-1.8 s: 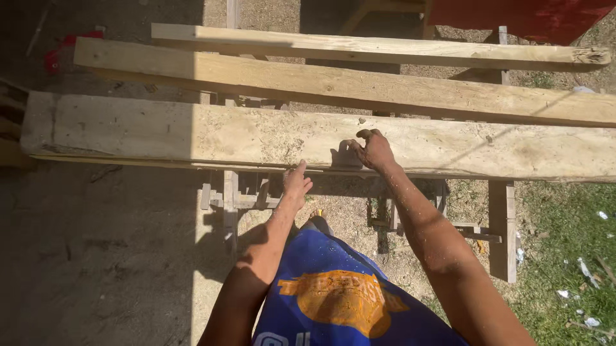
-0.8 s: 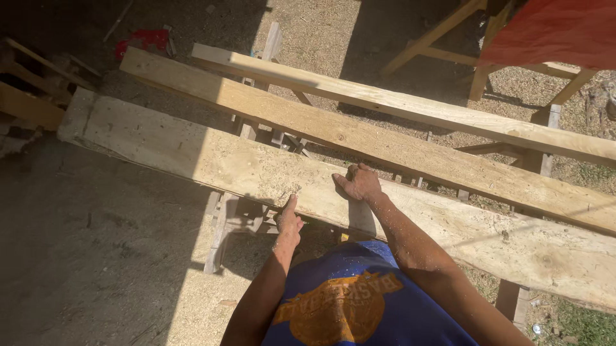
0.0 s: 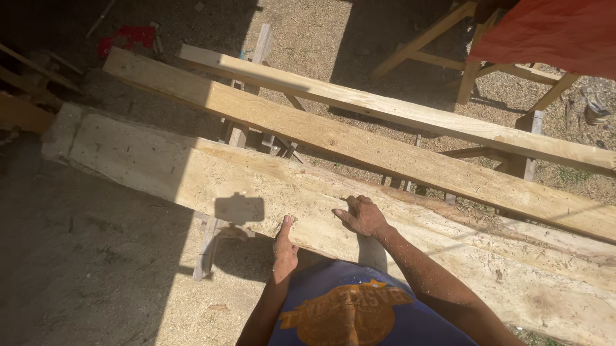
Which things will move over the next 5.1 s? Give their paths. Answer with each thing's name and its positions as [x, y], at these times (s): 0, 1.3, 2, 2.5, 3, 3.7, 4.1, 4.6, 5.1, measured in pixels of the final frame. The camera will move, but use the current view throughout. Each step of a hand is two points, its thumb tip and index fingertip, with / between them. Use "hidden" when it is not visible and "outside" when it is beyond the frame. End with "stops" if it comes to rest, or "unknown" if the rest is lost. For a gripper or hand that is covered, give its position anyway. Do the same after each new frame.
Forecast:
long wide rough-edged wooden plank: [332, 217] [337, 244] [270, 322] outside [78, 310] outside outside outside outside
left hand: [287, 217]/[290, 219] [236, 220]/[236, 220] [167, 300]/[193, 284] [81, 319]/[110, 305] outside/[20, 272] outside outside outside outside
right hand: [335, 212]/[349, 203] [391, 223]/[411, 226] [336, 289]/[350, 288] [268, 314]/[286, 313] [174, 282]/[200, 281] [102, 210]/[122, 219] [55, 195]/[81, 199] [46, 175]/[78, 183] outside

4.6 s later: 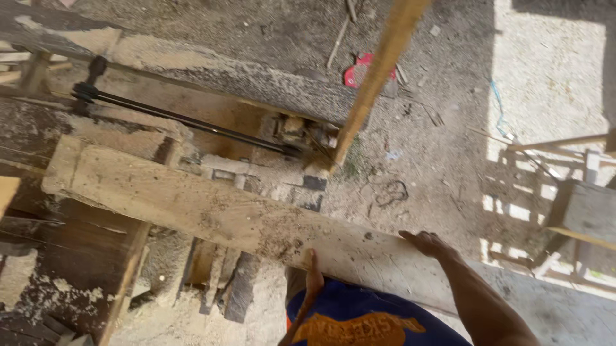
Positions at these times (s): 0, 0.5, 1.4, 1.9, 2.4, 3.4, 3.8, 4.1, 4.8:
long wide rough-edged wooden plank: [351, 253] [237, 213] [242, 223] [240, 199] [257, 207] [294, 241] [348, 268] [373, 277] [420, 292]
left hand: [308, 251]/[319, 249] [212, 226]/[225, 223] [296, 242]/[298, 242] [362, 238]/[372, 240] [384, 240]/[381, 237] [450, 280]/[444, 279] [505, 299]/[482, 290] [517, 309]/[527, 309] [545, 318]/[524, 309]
right hand: [401, 230]/[408, 234] [271, 198]/[290, 207] [298, 208]/[314, 209] [355, 205]/[356, 192] [381, 210]/[374, 204] [453, 232]/[439, 240] [492, 252]/[476, 262] [516, 261]/[497, 276] [541, 275]/[527, 294]

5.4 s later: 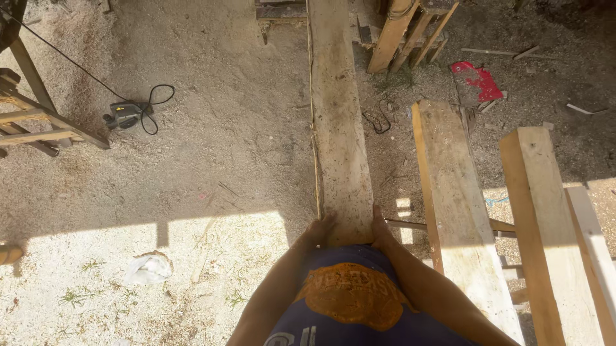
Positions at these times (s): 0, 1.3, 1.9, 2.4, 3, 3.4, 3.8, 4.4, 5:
long wide rough-edged wooden plank: [333, 58] [335, 72] [333, 56] [333, 45] [331, 38] [329, 28] [329, 24] [328, 20] [327, 2]
left hand: [336, 209]/[327, 223] [337, 204]/[336, 207] [336, 197]/[335, 213] [334, 185]/[328, 201] [333, 172]/[333, 190] [332, 163]/[331, 181] [333, 157]/[333, 176] [331, 147]/[330, 164] [331, 144]/[328, 161]
right hand: [376, 202]/[354, 212] [381, 193]/[359, 203] [378, 186]/[356, 194] [375, 175]/[356, 183] [374, 159]/[353, 172] [372, 151]/[354, 163] [372, 145]/[355, 156] [369, 138]/[354, 150] [369, 132]/[356, 145]

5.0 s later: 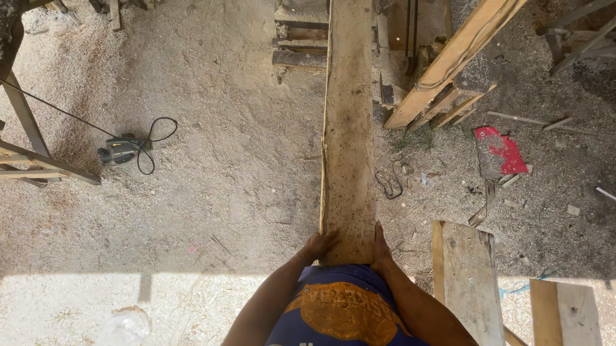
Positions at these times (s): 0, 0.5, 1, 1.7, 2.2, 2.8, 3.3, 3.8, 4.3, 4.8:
long wide rough-edged wooden plank: [350, 72] [349, 70] [347, 75] [348, 65] [350, 52] [350, 46] [351, 36] [350, 23] [350, 20] [349, 16]
left hand: [337, 229]/[331, 238] [334, 217]/[331, 227] [335, 211]/[336, 226] [335, 208]/[330, 226] [337, 194]/[331, 214] [335, 183]/[326, 200] [336, 169]/[327, 187] [338, 168]/[338, 165] [336, 164]/[338, 158] [337, 152]/[337, 150]
right hand: [380, 222]/[364, 226] [377, 210]/[360, 219] [375, 207]/[358, 219] [377, 201]/[359, 209] [379, 186]/[358, 195] [378, 174]/[361, 185] [378, 165]/[360, 175] [378, 154]/[360, 164] [378, 145]/[363, 162] [377, 137]/[363, 152]

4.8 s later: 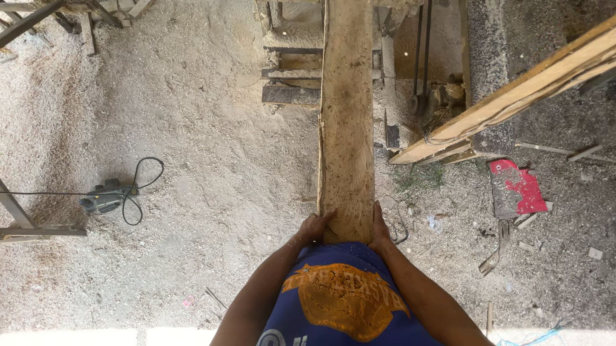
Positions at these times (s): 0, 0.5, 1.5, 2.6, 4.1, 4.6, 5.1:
long wide rough-edged wooden plank: [347, 58] [347, 50] [348, 49] [348, 23] outside outside outside
left hand: [335, 217]/[334, 209] [335, 201]/[329, 204] [332, 199]/[326, 220] [330, 165]/[328, 183] [333, 133]/[324, 156] [331, 121]/[324, 145] [332, 108]/[331, 131]
right hand: [379, 201]/[364, 208] [379, 189]/[365, 197] [378, 187]/[358, 197] [378, 154]/[359, 165] [378, 119]/[359, 135] [377, 109]/[357, 124] [377, 95]/[359, 114]

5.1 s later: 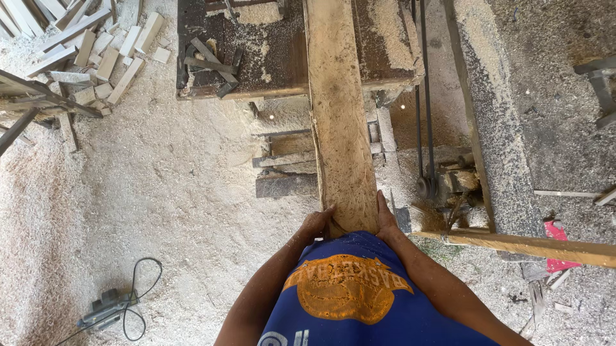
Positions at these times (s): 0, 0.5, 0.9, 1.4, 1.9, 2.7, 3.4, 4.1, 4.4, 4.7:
long wide rough-edged wooden plank: [333, 56] [333, 49] [404, 45] [404, 45] [404, 45] [404, 45] [404, 45] [325, 93] [320, 86] [323, 82]
left hand: [333, 204]/[334, 223] [340, 172]/[319, 164] [220, 173]/[215, 177] [186, 117]/[191, 123] [182, 34]/[185, 44] outside outside outside outside outside
right hand: [381, 189]/[363, 200] [352, 163]/[365, 163] [266, 164]/[273, 168] [207, 110]/[214, 118] [197, 27]/[203, 36] outside outside outside outside outside

